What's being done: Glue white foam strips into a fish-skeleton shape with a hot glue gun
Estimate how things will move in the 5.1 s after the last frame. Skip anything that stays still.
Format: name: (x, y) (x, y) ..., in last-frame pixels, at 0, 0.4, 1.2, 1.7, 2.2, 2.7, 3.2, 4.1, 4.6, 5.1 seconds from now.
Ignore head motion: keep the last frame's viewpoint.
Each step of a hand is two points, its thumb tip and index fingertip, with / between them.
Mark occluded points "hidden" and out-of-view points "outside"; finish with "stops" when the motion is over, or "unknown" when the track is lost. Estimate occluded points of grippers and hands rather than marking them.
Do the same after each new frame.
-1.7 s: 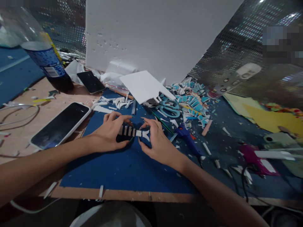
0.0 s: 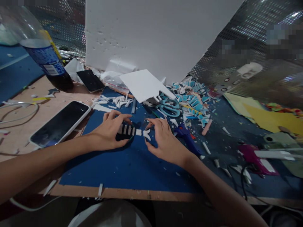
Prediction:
white foam sheet with notched edge: (144, 85) (144, 85) (144, 85) (144, 85) (144, 85) (144, 85) (144, 85) (144, 85) (144, 85) (176, 67)
left hand: (128, 138)/(132, 117) (128, 139)/(133, 117) (120, 120)/(118, 126) (122, 123)/(119, 111) (118, 136)/(122, 114) (117, 120)/(113, 125) (126, 153)/(117, 151) (125, 153)/(117, 151) (137, 106)/(142, 83) (152, 72)/(163, 66)
right hand: (148, 139)/(145, 122) (147, 140)/(144, 122) (147, 135)/(146, 122) (137, 141)/(136, 125) (135, 140)/(135, 125) (145, 138)/(146, 125) (148, 134)/(146, 128) (159, 121)/(160, 119) stops

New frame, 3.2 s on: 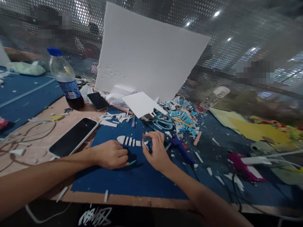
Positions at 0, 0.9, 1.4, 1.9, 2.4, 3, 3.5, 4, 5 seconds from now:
white foam sheet with notched edge: (142, 104) (142, 104) (142, 104) (162, 94) (167, 109) stops
black spool of clear line: hidden hidden hidden (152, 109) (151, 114) (146, 111) (137, 101) (143, 111) (148, 114)
left hand: (128, 160)/(120, 160) (127, 161)/(120, 160) (136, 121)/(140, 103) (147, 95)/(155, 91) (157, 114)/(150, 92) (145, 107)/(140, 104) (134, 97)/(132, 94) (143, 108)/(135, 96) (134, 122)/(123, 102)
right hand: (146, 144)/(144, 138) (155, 133)/(155, 131) (155, 134)/(155, 131) (154, 134)/(154, 132) (154, 134)/(154, 132) (160, 125)/(161, 120) (151, 98)/(135, 111) (149, 102)/(143, 104) (154, 104)/(146, 106)

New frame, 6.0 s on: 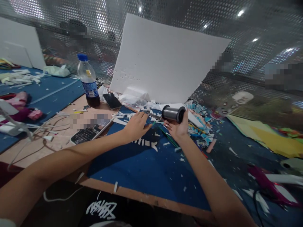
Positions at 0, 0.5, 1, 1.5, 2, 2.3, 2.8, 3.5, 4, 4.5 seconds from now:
black spool of clear line: (173, 114) (164, 120) (164, 122) (163, 119) (160, 118) (158, 120) (159, 122) (155, 121) (159, 124) (155, 125)
left hand: (151, 123)/(149, 119) (148, 113)/(147, 121) (146, 110)/(148, 119) (139, 86)/(139, 96) (140, 85)/(134, 94) (138, 83)/(132, 91) (136, 103)/(129, 108) (132, 106)/(125, 109) (135, 105)/(129, 110) (129, 96)/(126, 100)
right hand: (189, 109)/(168, 112) (168, 116)/(164, 114) (166, 117)/(163, 114) (166, 116)/(164, 112) (156, 124)/(162, 108) (154, 125)/(159, 107) (151, 128)/(157, 112) (154, 127)/(157, 115) (154, 120)/(160, 122) (150, 130)/(151, 117)

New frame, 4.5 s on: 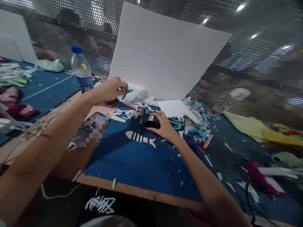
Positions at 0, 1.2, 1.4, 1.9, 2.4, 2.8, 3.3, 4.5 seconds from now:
left hand: (126, 92)/(124, 96) (126, 91)/(123, 97) (128, 92)/(124, 97) (125, 108)/(120, 111) (128, 97)/(123, 103) (130, 87)/(126, 95) (130, 85)/(127, 92) (141, 95)/(137, 103)
right hand: (148, 126)/(149, 114) (152, 128)/(155, 108) (151, 130)/(155, 112) (151, 129)/(153, 112) (152, 132)/(151, 112) (152, 130)/(152, 111) (144, 117)/(140, 110) (141, 124)/(138, 114)

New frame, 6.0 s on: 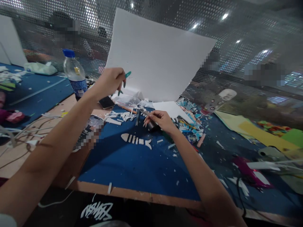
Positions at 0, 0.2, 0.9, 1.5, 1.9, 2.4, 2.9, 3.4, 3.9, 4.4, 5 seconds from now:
left hand: (123, 76)/(123, 83) (122, 90)/(122, 95) (138, 108)/(137, 114) (151, 104)/(145, 103) (149, 113)/(149, 108) (144, 106)/(147, 102) (149, 106)/(154, 102) stops
right hand: (149, 114)/(147, 120) (154, 110)/(152, 116) (141, 124)/(141, 109) (153, 107)/(148, 117) (158, 103)/(152, 111) (167, 100)/(160, 103) (152, 108)/(156, 114) (148, 112)/(148, 115) (152, 107)/(151, 112) (151, 108)/(151, 114) (151, 109)/(147, 117)

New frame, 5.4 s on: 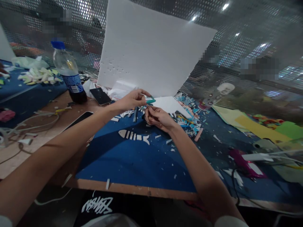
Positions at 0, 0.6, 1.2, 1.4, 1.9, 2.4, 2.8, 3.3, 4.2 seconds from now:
left hand: (150, 102)/(151, 98) (151, 104)/(150, 102) (143, 86)/(143, 93) (148, 97)/(139, 104) (146, 108)/(135, 109) (145, 93)/(134, 101) (143, 87)/(132, 94) (139, 82)/(129, 91) (131, 74)/(126, 83)
right hand: (148, 106)/(148, 116) (143, 114)/(147, 121) (143, 110)/(150, 117) (143, 110)/(150, 116) (144, 110)/(149, 115) (145, 110)/(146, 106) (160, 97)/(159, 102) (143, 114)/(139, 110) (151, 100)/(149, 114)

